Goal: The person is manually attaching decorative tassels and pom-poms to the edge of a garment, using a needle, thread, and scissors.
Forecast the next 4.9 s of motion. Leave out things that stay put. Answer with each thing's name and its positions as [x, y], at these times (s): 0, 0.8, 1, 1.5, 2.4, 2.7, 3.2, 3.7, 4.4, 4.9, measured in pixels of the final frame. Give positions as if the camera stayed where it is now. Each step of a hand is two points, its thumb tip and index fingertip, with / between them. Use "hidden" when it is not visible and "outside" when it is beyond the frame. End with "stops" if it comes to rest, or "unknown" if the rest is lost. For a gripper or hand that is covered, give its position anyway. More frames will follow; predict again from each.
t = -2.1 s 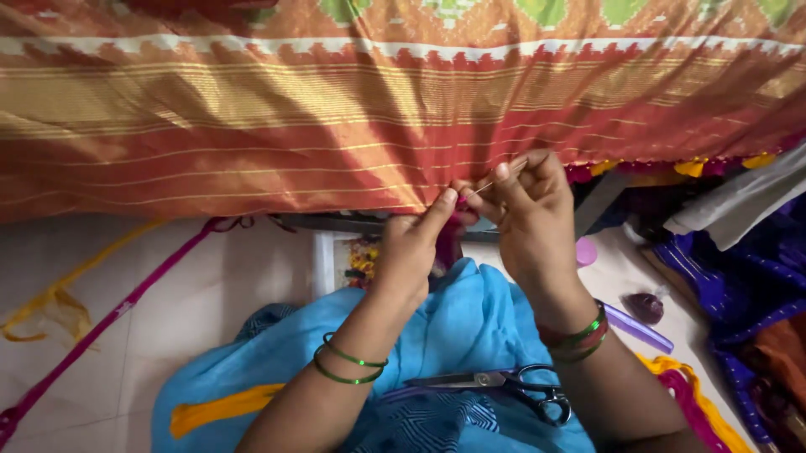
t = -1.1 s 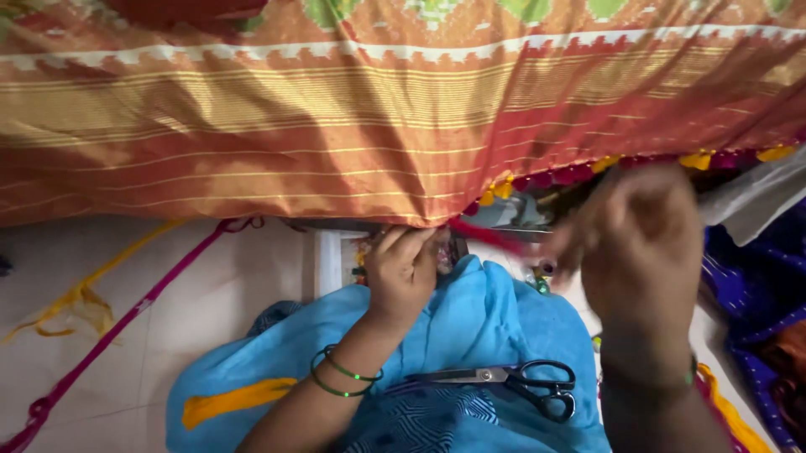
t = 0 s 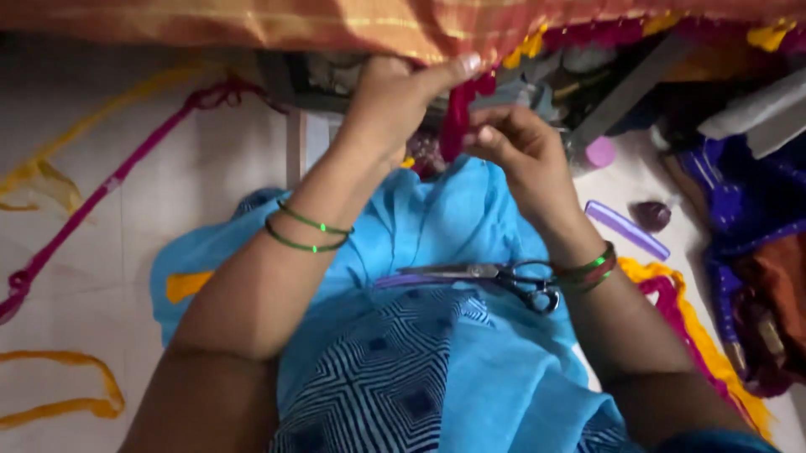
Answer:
magenta thread bundle with needle: [456, 120] [441, 90] [438, 85] [439, 94] [440, 102] [450, 106] [467, 112] [481, 117] [445, 87] [440, 96]
purple comb: [405, 279] [450, 248] [460, 241] [556, 104] [439, 231] stops
left hand: [467, 62]/[469, 43] [460, 48]/[469, 56] [457, 51]/[467, 61] [454, 55]/[462, 77] [436, 111]/[450, 125] [433, 110]/[434, 113] [444, 99]/[453, 116] [464, 132]/[469, 118] [445, 74]/[452, 64] [445, 65]/[446, 49]
right hand: [480, 129]/[476, 132] [468, 285]/[447, 270] [486, 280]/[462, 241] [537, 132]/[515, 103] [469, 99]/[450, 101] [452, 95]/[437, 110] [455, 132]/[441, 139] [604, 45]/[546, 14] outside outside

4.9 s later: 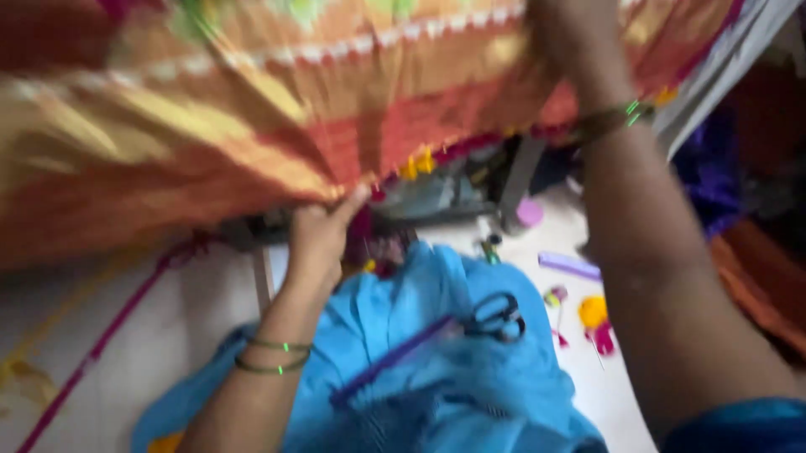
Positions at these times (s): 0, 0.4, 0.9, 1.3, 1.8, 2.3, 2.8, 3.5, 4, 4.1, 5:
magenta thread bundle with needle: [360, 224] [368, 217] [341, 190] stops
spool of gold thread: [492, 242] [492, 242] [480, 241] [471, 240] [426, 276] [446, 294] [420, 301] [434, 284] [443, 274] [450, 264] [451, 207]
left hand: [365, 190]/[363, 176] [360, 186]/[359, 172] [316, 288]/[316, 272] [376, 296]/[386, 290] [400, 307]/[399, 260] [403, 304]/[404, 299] [371, 293]/[376, 289] [407, 312]/[403, 306] [336, 286]/[336, 288] [335, 288]/[334, 291] [316, 345]/[312, 343]
right hand: outside/[534, 3] [575, 142]/[576, 138] [478, 246]/[481, 241] [484, 246]/[491, 237] [448, 266]/[411, 256] [473, 252]/[420, 276] [408, 331]/[416, 237] [408, 328]/[397, 248] [446, 270]/[439, 259] [449, 255]/[443, 246] [439, 205]/[441, 195]

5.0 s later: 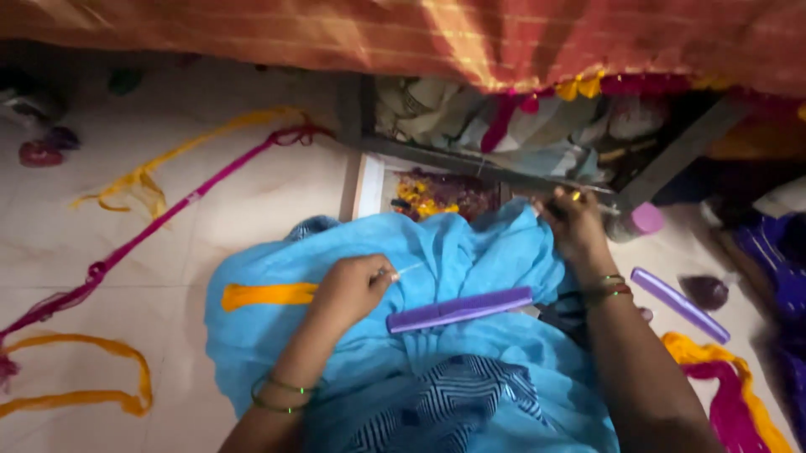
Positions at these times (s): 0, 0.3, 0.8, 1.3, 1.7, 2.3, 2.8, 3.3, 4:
spool of gold thread: [573, 199] [582, 191] [577, 245] [568, 308] [537, 328] [472, 330] [431, 373] [569, 219] [599, 234]
left hand: [397, 277]/[392, 274] [390, 276]/[386, 273] [408, 290]/[403, 286] [384, 307]/[376, 314] [386, 277]/[389, 284] [372, 244]/[373, 250] [427, 292]/[432, 299] [390, 294]/[396, 307] [367, 275]/[375, 283]
right hand: [560, 193]/[565, 184] [564, 190]/[577, 176] [560, 245]/[576, 232] [554, 306]/[554, 297] [511, 332]/[515, 310] [448, 344]/[451, 310] [408, 396]/[397, 350] [554, 200]/[539, 190] [577, 230]/[592, 222]

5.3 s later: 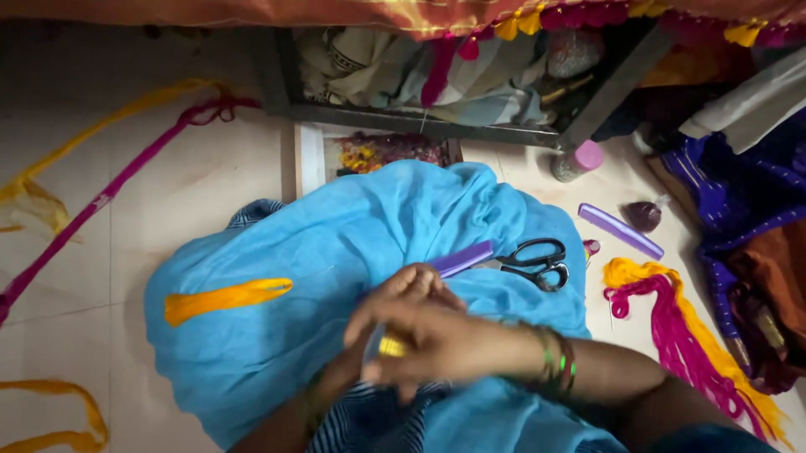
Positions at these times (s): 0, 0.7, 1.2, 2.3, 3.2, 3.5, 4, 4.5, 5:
spool of gold thread: [388, 346] [523, 178] [461, 214] [527, 180] [512, 168] [467, 208] [495, 137] [420, 256] [490, 136]
left hand: [415, 272]/[429, 278] [334, 264]/[339, 268] [379, 267]/[386, 272] [319, 244]/[323, 250] [326, 269]/[331, 276] [344, 251]/[350, 255] [340, 256]/[346, 270] [336, 240]/[349, 249] [326, 258]/[332, 269]
right hand: [379, 364]/[359, 331] [507, 176]/[508, 165] [443, 197]/[420, 187] [522, 176]/[523, 172] [510, 148]/[505, 154] [458, 228]/[453, 196] [484, 128]/[482, 130] [418, 277]/[403, 238] [481, 126]/[479, 130]

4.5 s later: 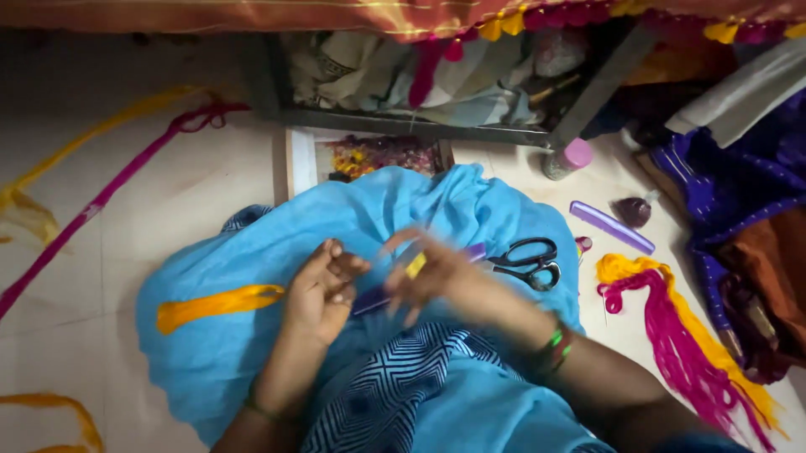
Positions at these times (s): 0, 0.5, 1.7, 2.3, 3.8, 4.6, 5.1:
spool of gold thread: [412, 264] [484, 140] [487, 159] [371, 325] [431, 187] [359, 328] [490, 198]
left hand: [328, 248]/[341, 257] [319, 265]/[325, 277] [316, 262]/[324, 275] [342, 282]/[352, 272] [340, 272]/[348, 285] [340, 267]/[351, 276] [311, 264]/[324, 270]
right hand: [411, 285]/[395, 245] [474, 129]/[472, 134] [490, 145]/[486, 149] [358, 345]/[339, 313] [418, 201]/[400, 175] [356, 332]/[321, 300] [481, 186]/[479, 177]

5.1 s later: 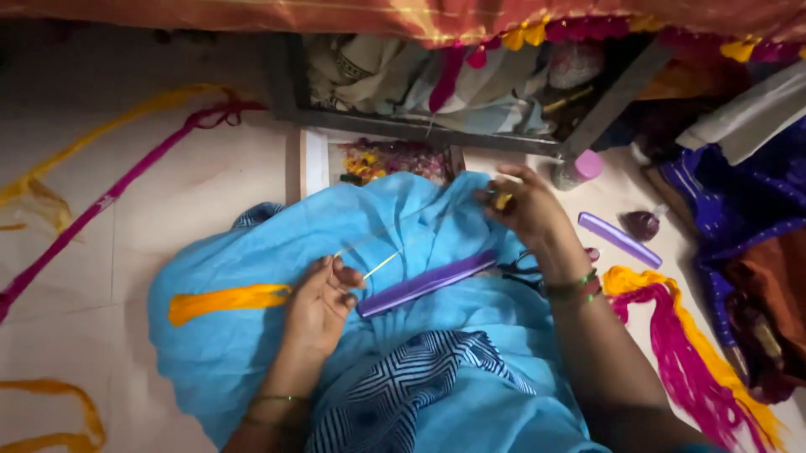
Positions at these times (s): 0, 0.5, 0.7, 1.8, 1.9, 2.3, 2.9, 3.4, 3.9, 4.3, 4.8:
spool of gold thread: [500, 199] [453, 183] [491, 158] [513, 196] [486, 215] [449, 219] [419, 257] [486, 137] [511, 171] [520, 181] [370, 334]
left hand: [323, 260]/[335, 267] [353, 262]/[360, 275] [325, 256]/[333, 270] [323, 252]/[332, 261] [325, 247]/[335, 256] [373, 268]/[385, 272] [330, 244]/[341, 253] [319, 255]/[329, 267] [311, 252]/[320, 261] [317, 255]/[324, 263] [375, 265]/[391, 269]
right hand: [491, 188]/[489, 178] [455, 165]/[423, 147] [493, 140]/[489, 146] [504, 178]/[506, 170] [476, 212]/[475, 187] [435, 211]/[408, 179] [419, 280]/[401, 239] [477, 133]/[474, 128] [520, 165]/[516, 164] [510, 181]/[518, 170] [366, 352]/[342, 318]

